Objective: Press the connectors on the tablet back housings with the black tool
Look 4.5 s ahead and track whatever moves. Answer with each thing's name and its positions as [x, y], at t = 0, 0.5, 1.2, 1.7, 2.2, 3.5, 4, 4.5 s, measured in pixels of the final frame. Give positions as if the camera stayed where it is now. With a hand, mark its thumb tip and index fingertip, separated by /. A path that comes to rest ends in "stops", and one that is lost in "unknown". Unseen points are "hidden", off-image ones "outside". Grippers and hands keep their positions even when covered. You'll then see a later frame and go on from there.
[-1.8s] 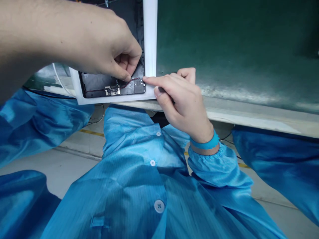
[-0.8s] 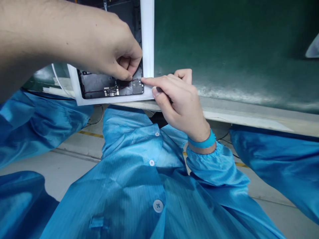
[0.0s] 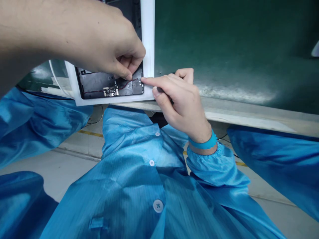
black tweezers: [159, 90] [160, 90] [199, 71] [157, 69] [157, 72] [169, 71] [144, 51] hidden
stack of black tablet housings on white sheets: [110, 40] [110, 40] [110, 40] [110, 40] [110, 40] [110, 40] [97, 43] [88, 1]
left hand: [124, 75]/[122, 74] [123, 74]/[122, 73] [125, 71]/[123, 74] [130, 72]/[127, 73] [132, 74]/[129, 75] [59, 25]/outside [62, 38]/[64, 16] unknown
right hand: [156, 90]/[138, 85] [156, 91]/[139, 85] [185, 70]/[156, 58] [147, 66]/[142, 78] [151, 67]/[143, 79] [185, 16]/[157, 28] [129, 27]/[122, 25] outside/[136, 13]

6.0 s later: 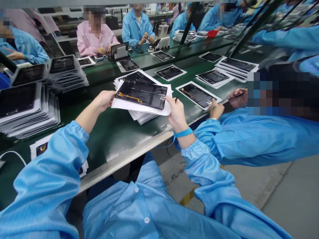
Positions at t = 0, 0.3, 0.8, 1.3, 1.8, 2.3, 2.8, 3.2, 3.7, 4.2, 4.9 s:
black tweezers: hidden [177, 101] [151, 150] [143, 149] [136, 148] [129, 146] [129, 143] [128, 148] stops
black tablet housing on white sheet: [142, 94] [145, 95] [123, 132] [114, 138] [113, 141] [109, 139] stops
left hand: [119, 92]/[118, 94] [123, 92]/[123, 96] [100, 127]/[99, 130] [99, 123]/[99, 119] [95, 127]/[94, 127] [114, 156]/[116, 151] [117, 167]/[123, 159] [117, 169]/[123, 159] [118, 166]/[123, 159] [118, 167]/[123, 159] [117, 164]/[122, 158]
right hand: [165, 95]/[171, 102] [163, 97]/[176, 103] [139, 151]/[146, 149] [130, 169]/[139, 173] [137, 153]/[137, 159] [125, 144]/[127, 152] [126, 140]/[128, 147] [123, 149]/[125, 153] [122, 151]/[125, 155] stops

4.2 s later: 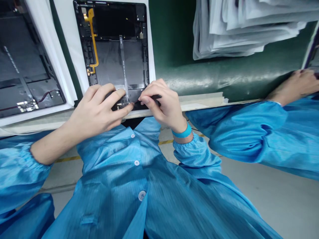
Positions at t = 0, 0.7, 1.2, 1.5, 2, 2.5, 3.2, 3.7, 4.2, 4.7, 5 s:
black tweezers: [151, 98] [150, 98] [150, 95] [164, 88] [163, 89] [158, 94] [150, 99] [147, 101] stops
left hand: [120, 114]/[131, 106] [121, 112]/[131, 105] [115, 111]/[129, 108] [119, 112]/[131, 105] [119, 112]/[131, 105] [119, 112]/[130, 106] [118, 112]/[122, 108] [114, 104]/[122, 105] [117, 108]/[120, 106] [124, 112]/[125, 105] [123, 111]/[124, 107]
right hand: [142, 99]/[140, 103] [139, 98]/[139, 103] [140, 97]/[138, 102] [161, 84]/[151, 95] [155, 89]/[151, 96] [147, 96]/[146, 99] [144, 98]/[139, 105] [141, 101]/[137, 105] stops

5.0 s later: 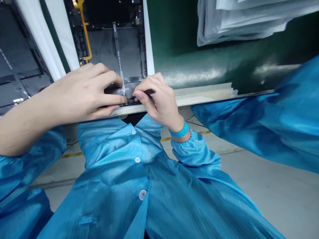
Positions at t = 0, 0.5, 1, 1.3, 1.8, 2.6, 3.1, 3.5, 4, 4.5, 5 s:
black tweezers: [143, 94] [140, 89] [148, 82] [153, 79] [160, 79] [174, 114] [135, 131] [127, 150] [43, 142] [77, 98] [73, 109]
black tablet housing on white sheet: [108, 46] [108, 46] [108, 46] [108, 46] [108, 46] [112, 52] [115, 72] [95, 49] [13, 43] outside outside
left hand: [118, 106]/[121, 102] [120, 108]/[121, 100] [116, 109]/[129, 101] [117, 107]/[132, 98] [121, 107]/[133, 97] outside [79, 8]/[70, 10] unknown
right hand: [136, 93]/[134, 100] [132, 89]/[132, 94] [139, 77]/[138, 90] [145, 72]/[142, 88] [154, 73]/[148, 88] [182, 99]/[166, 119] [139, 120]/[124, 114] [134, 137]/[117, 128] [3, 128]/[18, 126] [42, 69]/[54, 82] [33, 93]/[48, 102]

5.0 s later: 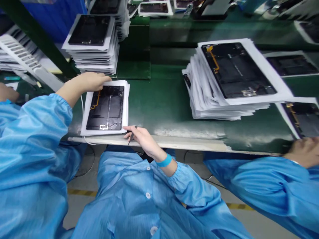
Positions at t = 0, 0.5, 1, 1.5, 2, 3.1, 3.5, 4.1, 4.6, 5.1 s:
black tweezers: [132, 135] [174, 138] [216, 150] [185, 152] [160, 153] [169, 125] [171, 126] [170, 128] [173, 127] [167, 131]
black tablet housing on white sheet: [237, 69] [237, 69] [235, 65] [231, 80] [150, 116] [151, 111] stops
left hand: [98, 89]/[110, 83] [155, 57]/[159, 52] [206, 33]/[199, 39] [186, 55]/[189, 61] [141, 88]/[142, 85] [154, 137]/[155, 133] [153, 138]/[157, 134] [153, 138]/[157, 135] [152, 137]/[156, 134] [151, 135]/[154, 139]
right hand: [127, 125]/[119, 129] [177, 127]/[156, 130] [230, 139]/[200, 141] [289, 100]/[272, 94] [163, 141]/[153, 139] [170, 121]/[165, 127] [168, 125]/[164, 129] [167, 127]/[162, 130] [170, 124]/[166, 130] [167, 127]/[161, 134]

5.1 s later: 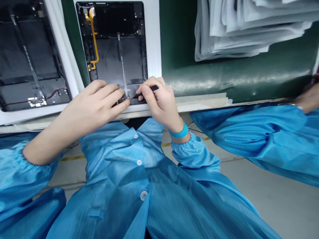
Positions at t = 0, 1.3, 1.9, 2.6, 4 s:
black tweezers: [145, 92] [145, 93] [143, 92] [143, 91] [152, 83]
left hand: [120, 104]/[129, 107] [124, 105]/[128, 104] [119, 103]/[125, 102] [121, 103]/[128, 103] [126, 104]/[131, 95]
right hand: [143, 85]/[137, 97] [141, 91]/[136, 97] [139, 87]/[136, 96] [137, 89]/[133, 96] [151, 77]/[141, 88]

